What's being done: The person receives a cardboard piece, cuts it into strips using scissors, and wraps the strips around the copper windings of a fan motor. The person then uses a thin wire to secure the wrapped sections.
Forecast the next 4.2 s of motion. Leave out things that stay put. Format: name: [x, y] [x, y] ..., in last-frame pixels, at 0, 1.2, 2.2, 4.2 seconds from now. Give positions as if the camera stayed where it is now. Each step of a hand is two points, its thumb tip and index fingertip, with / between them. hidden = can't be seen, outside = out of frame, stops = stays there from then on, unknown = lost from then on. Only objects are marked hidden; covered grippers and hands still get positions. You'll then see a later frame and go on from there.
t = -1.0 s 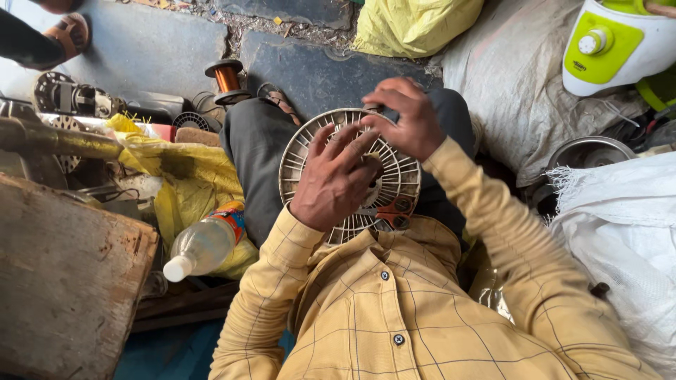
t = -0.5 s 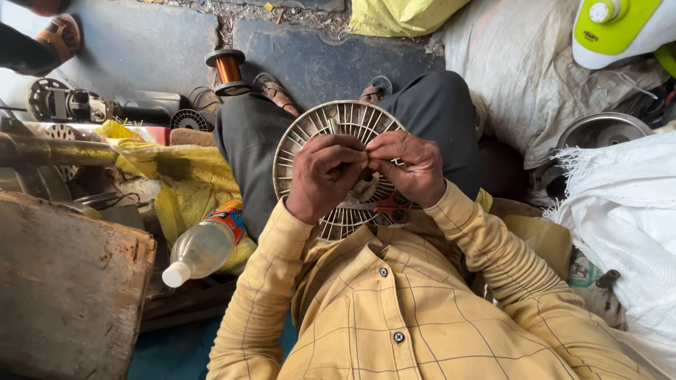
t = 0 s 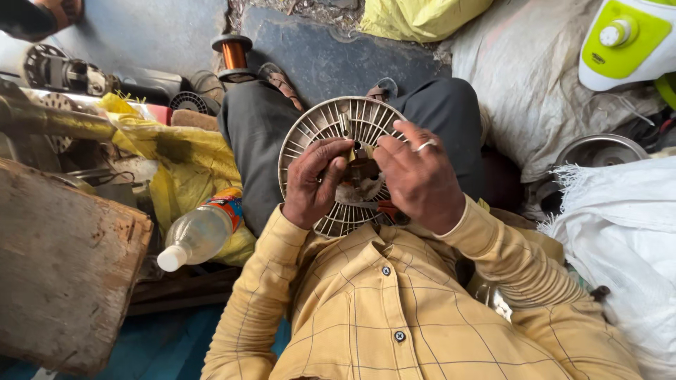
spool of copper wire: [233, 57] [233, 57] [233, 57] [240, 16]
left hand: [345, 159]/[350, 142] [353, 151]/[347, 131] [360, 166]/[352, 161] outside
right hand: [388, 168]/[378, 150] [365, 103]/[375, 101] [365, 90]/[374, 90] [382, 39]/[391, 27]

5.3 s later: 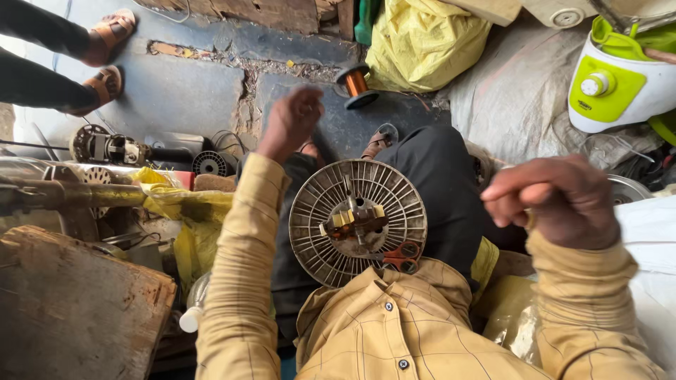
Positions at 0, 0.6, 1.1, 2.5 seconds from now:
spool of copper wire: [357, 85] [357, 85] [350, 65] [371, 101]
left hand: [321, 104]/[322, 90] [314, 132]/[316, 125] [330, 146]/[334, 144] [332, 145]/[335, 146]
right hand: [532, 186]/[496, 183] [397, 17]/[396, 21] [358, 94]/[354, 88] [348, 71]/[358, 58]

